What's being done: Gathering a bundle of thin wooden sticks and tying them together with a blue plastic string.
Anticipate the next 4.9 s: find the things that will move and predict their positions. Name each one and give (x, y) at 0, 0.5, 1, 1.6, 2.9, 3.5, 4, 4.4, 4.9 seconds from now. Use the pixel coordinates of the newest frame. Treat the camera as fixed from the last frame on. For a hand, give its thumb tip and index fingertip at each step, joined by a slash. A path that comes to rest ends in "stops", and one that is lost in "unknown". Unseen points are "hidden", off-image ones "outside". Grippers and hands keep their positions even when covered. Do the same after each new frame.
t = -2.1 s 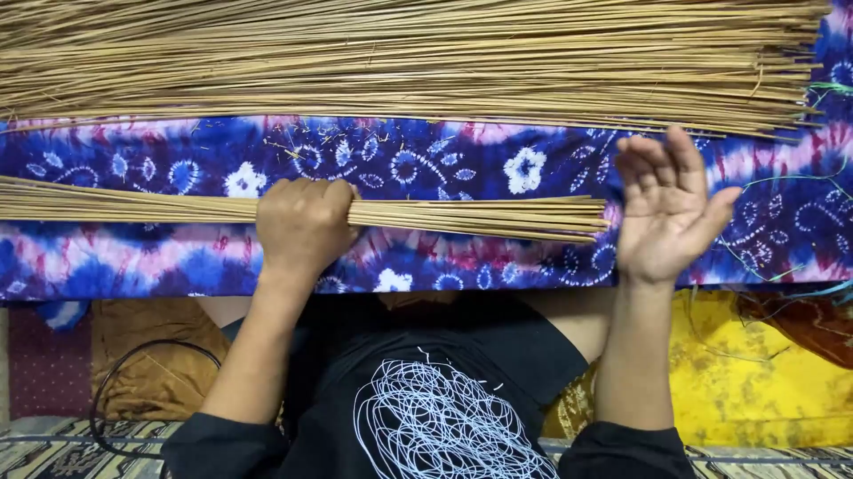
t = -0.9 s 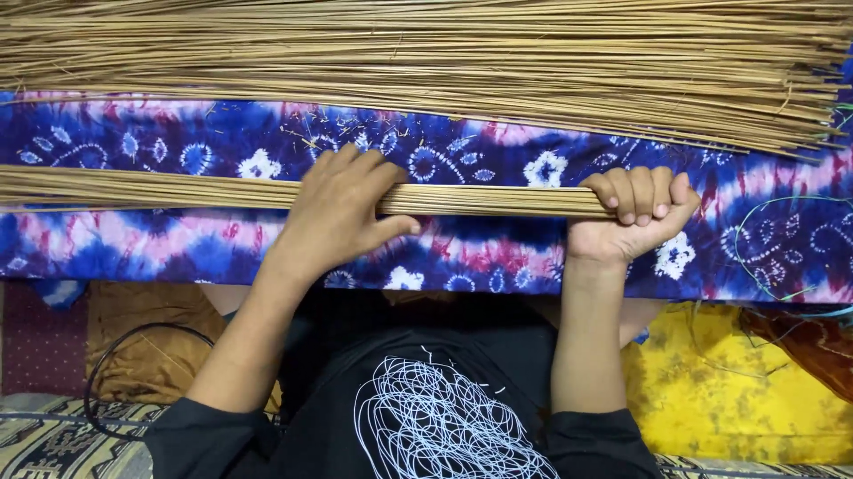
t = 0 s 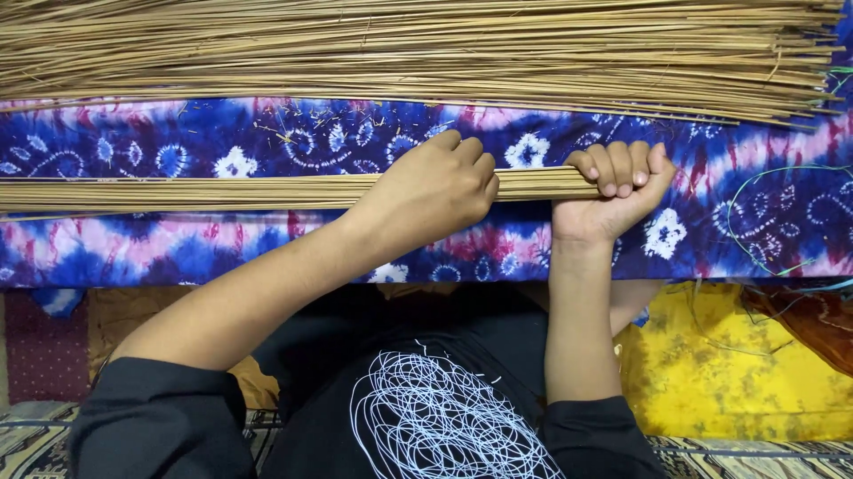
small bundle of thin wooden sticks: (333, 192) (332, 191) (331, 189) (330, 188) (326, 190) (329, 195) (327, 203) (328, 201) (319, 207)
left hand: (473, 173)/(467, 181) (465, 176)/(456, 173) (472, 167)/(462, 169) (474, 163)/(469, 157) (474, 169)/(458, 173) (460, 182)/(442, 183) (341, 216)/(324, 192) (339, 196)/(322, 201) (295, 176)/(281, 209)
right hand: (665, 152)/(643, 188) (664, 151)/(642, 186) (668, 151)/(639, 183) (670, 145)/(642, 177) (664, 142)/(641, 171) (671, 143)/(647, 175) (670, 168)/(646, 208) (684, 163)/(663, 175) (756, 178)/(687, 94)

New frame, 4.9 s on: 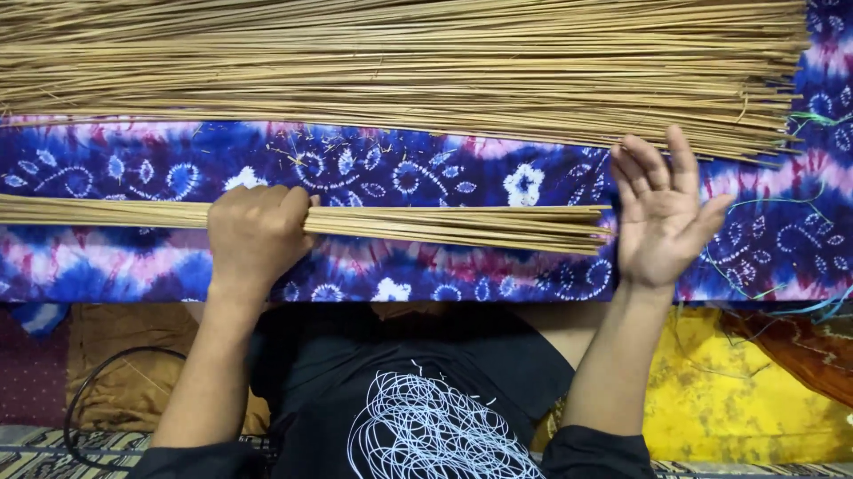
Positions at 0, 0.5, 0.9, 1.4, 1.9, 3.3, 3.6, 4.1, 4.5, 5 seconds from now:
small bundle of thin wooden sticks: (327, 220) (333, 207) (327, 219) (335, 224) (328, 229) (328, 208) (330, 219) (344, 227) (347, 214) (341, 198)
left hand: (305, 189)/(290, 220) (337, 180)/(318, 209) (360, 237)/(346, 211) (317, 218)/(310, 214) (313, 213)/(310, 221) (360, 181)/(339, 205) (327, 210)/(315, 213) (297, 219)/(290, 225) (297, 205)/(295, 211) (321, 160)/(294, 203)
right hand: (733, 206)/(671, 128) (661, 225)/(603, 165) (671, 186)/(640, 206) (738, 199)/(675, 161) (638, 234)/(568, 158) (625, 239)/(578, 166) (632, 209)/(596, 246) (735, 231)/(708, 190) (705, 216)/(643, 142) (723, 242)/(692, 176)

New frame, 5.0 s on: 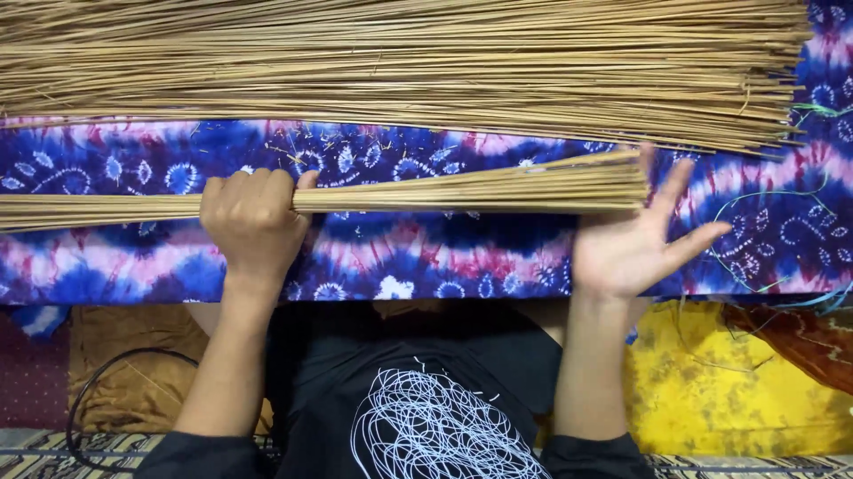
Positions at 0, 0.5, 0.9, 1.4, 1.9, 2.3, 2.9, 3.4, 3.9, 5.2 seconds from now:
small bundle of thin wooden sticks: (331, 200) (332, 217) (334, 208) (336, 207) (343, 205) (350, 202) (349, 206) (351, 205) (348, 206) (330, 207)
left hand: (308, 162)/(282, 207) (314, 205)/(303, 211) (297, 220)/(294, 205) (365, 243)/(329, 187) (476, 178)/(478, 177) (480, 175)/(473, 176) (475, 151)/(463, 166) (477, 176)/(478, 178) (457, 165)/(455, 163) (332, 220)/(315, 208)
right hand: (723, 235)/(690, 168) (688, 148)/(683, 139) (686, 156)/(707, 144) (687, 150)/(690, 138) (694, 149)/(697, 132) (684, 143)/(697, 127) (691, 144)/(694, 131) (688, 144)/(693, 130) (684, 142)/(689, 128) (673, 142)/(687, 137)

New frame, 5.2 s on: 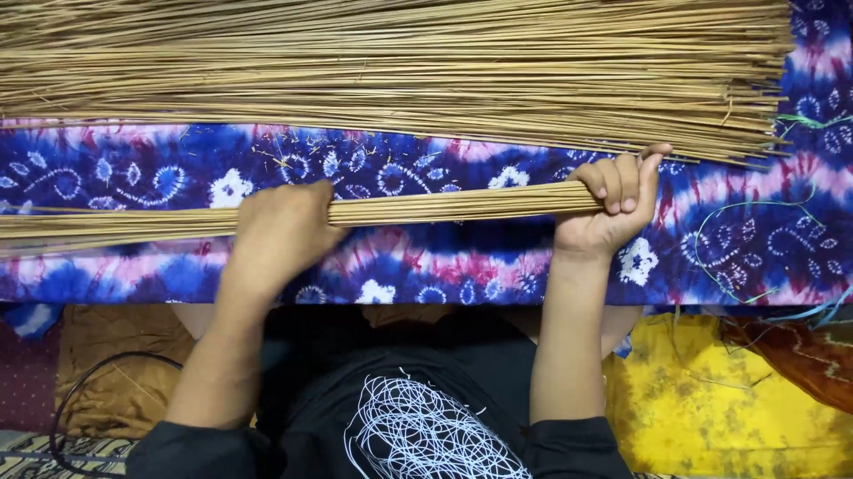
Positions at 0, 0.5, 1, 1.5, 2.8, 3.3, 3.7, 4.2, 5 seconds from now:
small bundle of thin wooden sticks: (331, 214) (329, 198) (322, 219) (320, 197) (343, 222) (331, 232) (303, 225) (306, 221) (308, 218)
left hand: (333, 228)/(316, 217) (306, 180)/(283, 209) (315, 229)/(291, 224) (258, 167)/(250, 213) (334, 206)/(310, 226) (312, 204)/(287, 238) (294, 196)/(274, 232) (299, 193)/(283, 224) (298, 194)/(286, 219)
right hand: (660, 158)/(671, 154) (647, 169)/(614, 124) (648, 172)/(657, 144) (719, 215)/(695, 148) (764, 203)/(702, 127) (684, 183)/(585, 142) (592, 193)/(550, 180) (548, 217)/(542, 220) (550, 194)/(555, 213)

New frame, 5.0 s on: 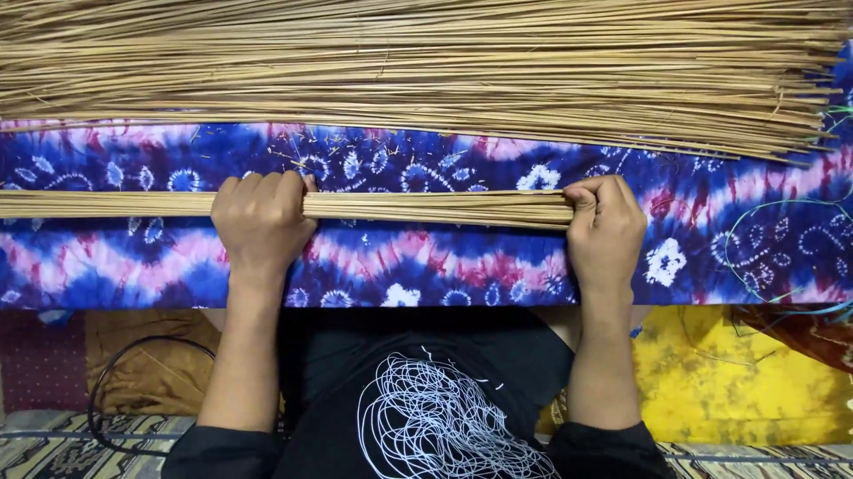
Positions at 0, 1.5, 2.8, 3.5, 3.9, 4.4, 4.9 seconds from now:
small bundle of thin wooden sticks: (313, 205) (315, 198) (310, 214) (288, 229) (290, 229) (302, 224) (308, 226)
left hand: (302, 177)/(290, 204) (305, 172)/(291, 194) (322, 184)/(305, 214) (441, 210)/(434, 206) (410, 236)/(370, 206) (302, 226)/(282, 227) (302, 208)/(286, 226)
right hand: (568, 182)/(572, 201) (543, 217)/(550, 218) (529, 219)/(546, 217) (519, 192)/(529, 220) (514, 189)/(535, 220) (518, 190)/(539, 216) (504, 247)/(526, 203)

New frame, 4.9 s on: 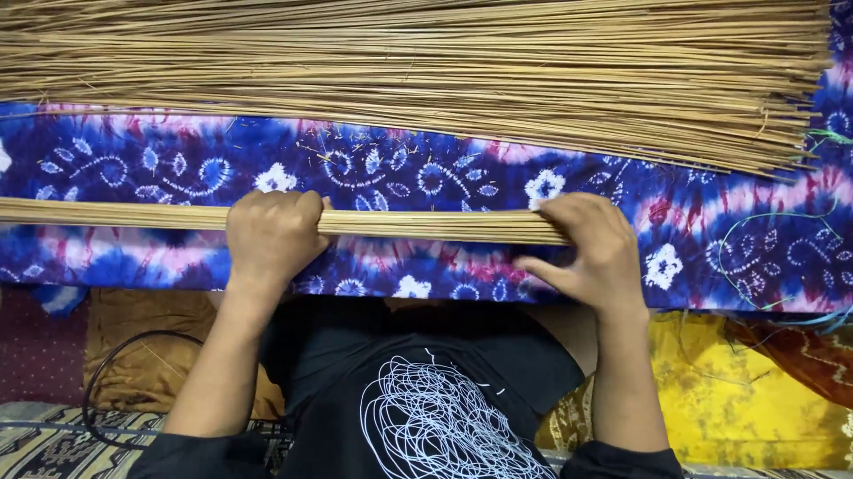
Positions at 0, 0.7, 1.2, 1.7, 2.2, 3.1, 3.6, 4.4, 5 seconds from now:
small bundle of thin wooden sticks: (328, 222) (349, 223) (349, 204) (339, 206) (339, 202) (339, 200) (339, 199) (339, 201) (324, 208)
left hand: (321, 205)/(304, 222) (350, 192)/(330, 222) (352, 178)/(325, 208) (338, 177)/(318, 209) (337, 175)/(316, 208) (343, 173)/(318, 203) (342, 175)/(317, 204) (340, 174)/(321, 207) (323, 181)/(301, 215)
right hand: (517, 248)/(540, 206) (680, 210)/(626, 159) (668, 206)/(634, 156) (561, 218)/(560, 235) (583, 217)/(565, 235) (580, 216)/(589, 218) (578, 228)/(580, 226) (575, 197)/(581, 215) (528, 201)/(551, 206)

